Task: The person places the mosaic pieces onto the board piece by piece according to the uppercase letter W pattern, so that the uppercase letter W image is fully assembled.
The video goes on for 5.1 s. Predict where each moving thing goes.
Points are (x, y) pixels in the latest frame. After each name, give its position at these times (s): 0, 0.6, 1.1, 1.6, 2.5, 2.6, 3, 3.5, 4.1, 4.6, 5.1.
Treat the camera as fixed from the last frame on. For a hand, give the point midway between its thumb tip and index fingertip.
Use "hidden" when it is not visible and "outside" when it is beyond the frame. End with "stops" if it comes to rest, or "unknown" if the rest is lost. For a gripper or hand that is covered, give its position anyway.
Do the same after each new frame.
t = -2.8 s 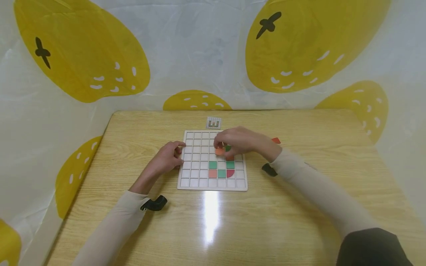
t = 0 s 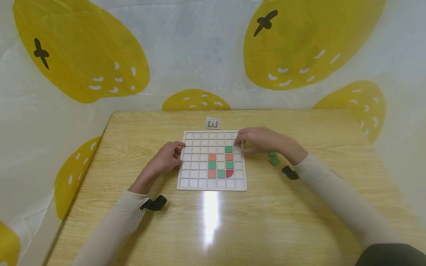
orange square tile: hidden hidden (265, 147) (263, 148) (262, 148) (262, 148) (261, 148) (261, 149) (260, 149) (260, 149) (256, 145)
right hand: (244, 150) (257, 149) (266, 148) (268, 149) (267, 149) (266, 149) (266, 150) (266, 150) (265, 151) (265, 151) (262, 147)

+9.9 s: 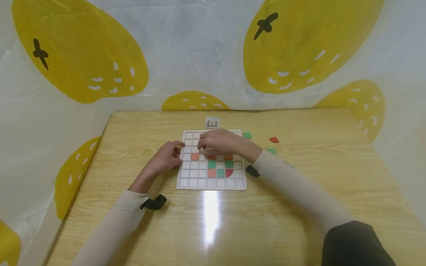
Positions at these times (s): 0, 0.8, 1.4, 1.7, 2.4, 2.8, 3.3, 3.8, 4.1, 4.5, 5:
right hand: (206, 154) (231, 144) (247, 141) (251, 139) (253, 138) (254, 137) (254, 138) (255, 138) (256, 139) (255, 140) (252, 140)

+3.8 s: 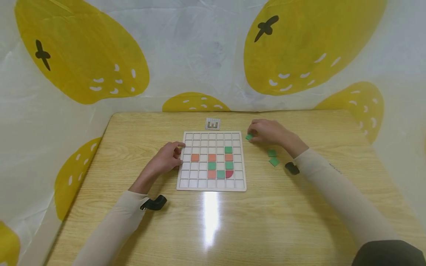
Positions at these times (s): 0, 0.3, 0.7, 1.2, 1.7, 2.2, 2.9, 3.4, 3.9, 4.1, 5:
green square tile: (249, 137) (250, 138) (250, 138) (246, 139) (241, 141) (236, 144) (223, 153) (213, 161) (206, 167) (205, 169) (203, 174)
right hand: (255, 139) (256, 141) (255, 141) (252, 141) (246, 143) (241, 147) (227, 156) (217, 162) (209, 169) (208, 171) (206, 177)

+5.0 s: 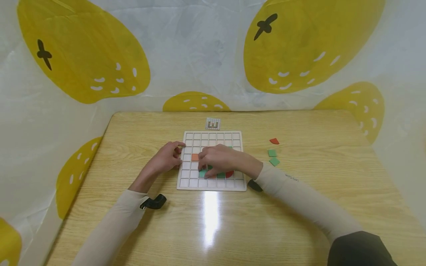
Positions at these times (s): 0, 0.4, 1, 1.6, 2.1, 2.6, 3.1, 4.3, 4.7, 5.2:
right hand: (206, 176) (207, 177) (217, 166) (234, 156) (248, 148) (261, 144) (272, 143) (279, 142) stops

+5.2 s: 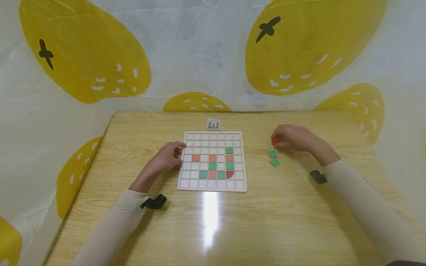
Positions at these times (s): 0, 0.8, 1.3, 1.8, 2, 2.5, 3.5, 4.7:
red quarter-circle tile: (274, 141) (271, 140) (265, 139) (255, 140) (251, 141) (241, 145) (224, 150) (208, 161)
right hand: (280, 145) (277, 144) (271, 143) (260, 143) (256, 144) (246, 148) (229, 155) (210, 165)

